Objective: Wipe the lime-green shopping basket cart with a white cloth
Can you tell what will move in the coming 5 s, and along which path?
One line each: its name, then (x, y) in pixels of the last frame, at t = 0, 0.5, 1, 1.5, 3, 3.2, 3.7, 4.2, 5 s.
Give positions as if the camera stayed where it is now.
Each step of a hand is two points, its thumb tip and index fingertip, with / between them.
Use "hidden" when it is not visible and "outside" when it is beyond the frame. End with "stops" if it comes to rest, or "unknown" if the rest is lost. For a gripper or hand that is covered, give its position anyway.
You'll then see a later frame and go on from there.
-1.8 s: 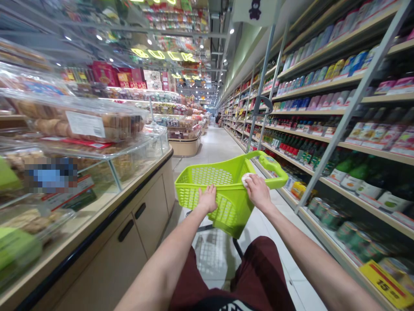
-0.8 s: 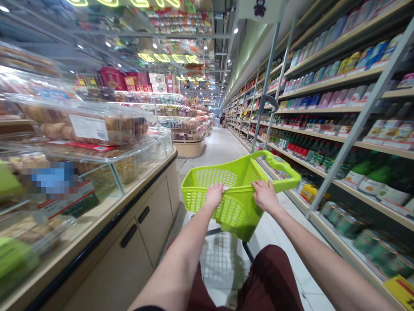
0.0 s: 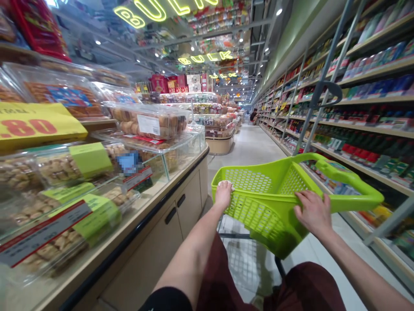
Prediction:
white cloth: (226, 185) (217, 184) (235, 186) (278, 203) (331, 209) (302, 224) (290, 224) (277, 218) (256, 189)
left hand: (233, 190)/(233, 186) (225, 188)/(227, 185) (238, 192)/(243, 187) (275, 207)/(271, 196) (274, 235)/(281, 217) (276, 237)/(284, 219) (274, 230)/(282, 213) (260, 225)/(267, 209) (239, 217)/(242, 200)
right hand: (300, 204)/(295, 194) (295, 203)/(292, 194) (291, 204)/(287, 192) (281, 206)/(283, 195) (334, 220)/(326, 203) (314, 234)/(302, 219) (298, 230)/(288, 217) (282, 224)/(274, 213) (260, 200)/(253, 190)

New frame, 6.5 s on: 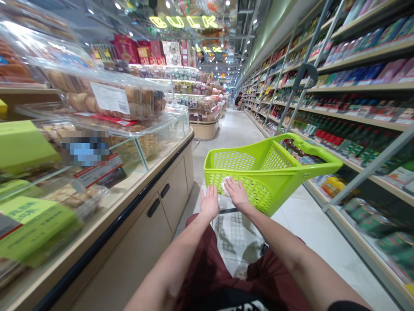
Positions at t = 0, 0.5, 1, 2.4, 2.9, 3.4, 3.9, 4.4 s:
white cloth: (226, 184) (241, 190) (249, 191) (295, 179) (315, 171) (295, 170) (265, 177) (247, 188)
left hand: (216, 203)/(216, 187) (230, 203)/(232, 186) (242, 202)/(244, 184) (269, 203)/(272, 185) (274, 202)/(279, 183) (267, 196)/(271, 179) (249, 194)/(252, 178) (238, 194)/(239, 179)
right hand: (230, 190)/(224, 183) (244, 196)/(238, 190) (253, 196)/(246, 189) (298, 188)/(295, 174) (316, 181)/(315, 167) (300, 180)/(297, 166) (270, 187)/(263, 176) (252, 193)/(245, 184)

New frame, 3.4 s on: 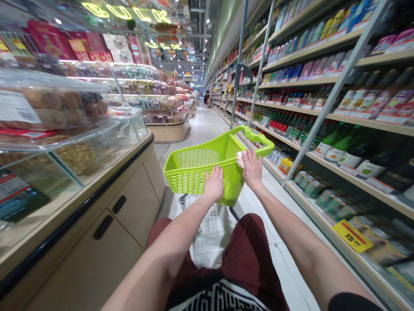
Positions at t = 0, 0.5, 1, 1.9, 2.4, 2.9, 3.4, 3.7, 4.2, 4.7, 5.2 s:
white cloth: (241, 159) (219, 170) (206, 184) (185, 177) (171, 180) (204, 167) (233, 161) (216, 169) (190, 183) (184, 189) (181, 189)
left hand: (221, 187)/(223, 171) (206, 189)/(208, 174) (196, 191)/(197, 177) (178, 194)/(179, 181) (166, 196)/(165, 182) (178, 182)/(177, 167) (175, 192)/(174, 177) (179, 197)/(181, 180) (179, 198)/(185, 181) (171, 207)/(173, 189) (171, 207)/(173, 189)
right hand: (245, 168)/(242, 156) (223, 178)/(217, 169) (211, 187)/(204, 181) (187, 184)/(181, 179) (172, 187)/(167, 184) (210, 170)/(204, 164) (237, 163)/(233, 157) (221, 171)/(216, 165) (193, 190)/(188, 181) (188, 198)/(182, 190) (184, 198)/(179, 191)

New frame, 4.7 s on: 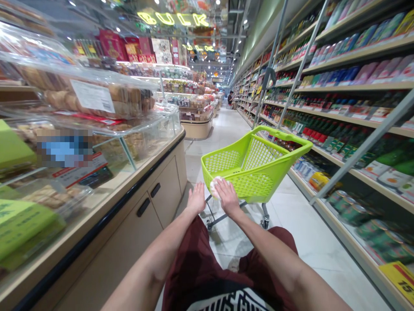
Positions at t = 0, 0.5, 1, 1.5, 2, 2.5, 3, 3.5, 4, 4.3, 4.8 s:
lime-green shopping cart: (251, 168) (251, 168) (248, 166) (249, 166) (248, 167) (246, 167) (244, 166) stops
white cloth: (215, 187) (212, 187) (215, 176) (242, 175) (252, 175) (236, 189) (246, 187) (250, 186) (243, 192) (236, 201) (228, 200)
left hand: (201, 202)/(204, 185) (201, 202)/(204, 185) (206, 190)/(208, 174) (216, 198)/(217, 179) (225, 203)/(227, 185) (218, 198)/(223, 183) (226, 199)/(231, 183) (222, 197)/(225, 180) (222, 197)/(226, 180) (218, 206)/(222, 188) (216, 211)/(219, 194)
right hand: (219, 197)/(214, 188) (215, 196)/(210, 188) (220, 186)/(214, 178) (249, 179)/(242, 170) (256, 181)/(250, 171) (239, 197)/(234, 185) (250, 193)/(245, 184) (256, 193)/(250, 183) (246, 200)/(241, 192) (237, 207)/(234, 199) (230, 207)/(226, 199)

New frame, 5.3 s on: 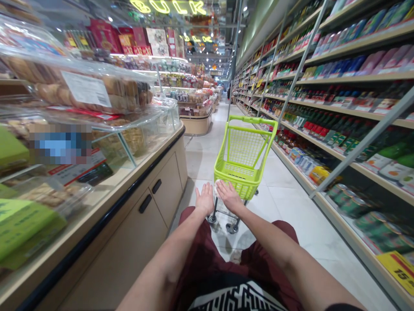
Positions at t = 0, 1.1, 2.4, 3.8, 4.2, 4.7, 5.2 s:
white cloth: (219, 187) (231, 187) (234, 191) (227, 184) (253, 182) (237, 181) (245, 182)
left hand: (211, 202)/(212, 186) (234, 207)/(238, 201) (224, 201)/(227, 187) (217, 185)/(219, 172) (222, 186)/(226, 174) (227, 195)/(229, 177) (227, 199)/(230, 179)
right hand: (219, 195)/(215, 188) (236, 197)/(231, 186) (238, 196)/(233, 188) (233, 191)/(228, 182) (258, 189)/(254, 178) (247, 187)/(240, 177) (249, 185)/(246, 175)

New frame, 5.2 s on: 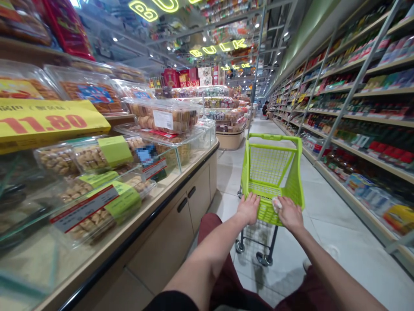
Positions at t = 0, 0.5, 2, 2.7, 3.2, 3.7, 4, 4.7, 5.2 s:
lime-green shopping cart: (272, 178) (272, 178) (282, 179) (279, 180) (279, 179) (278, 179) (278, 179) (276, 180) (271, 180)
white cloth: (276, 204) (286, 204) (291, 215) (285, 217) (278, 216) (285, 211) (268, 205) (269, 206) (277, 208)
left hand: (255, 218)/(259, 198) (251, 213)/(254, 196) (297, 217)/(292, 208) (281, 215)/(287, 209) (276, 212)/(283, 207) (279, 213)/(287, 208) (266, 209)/(274, 203) (266, 211)/(273, 206) (270, 213)/(281, 209)
right hand: (281, 209)/(277, 197) (291, 213)/(288, 201) (287, 224)/(295, 208) (296, 229)/(294, 211) (297, 229)/(294, 212) (293, 225)/(291, 208) (293, 225)/(290, 209) (297, 223)/(295, 210) (307, 216)/(305, 208)

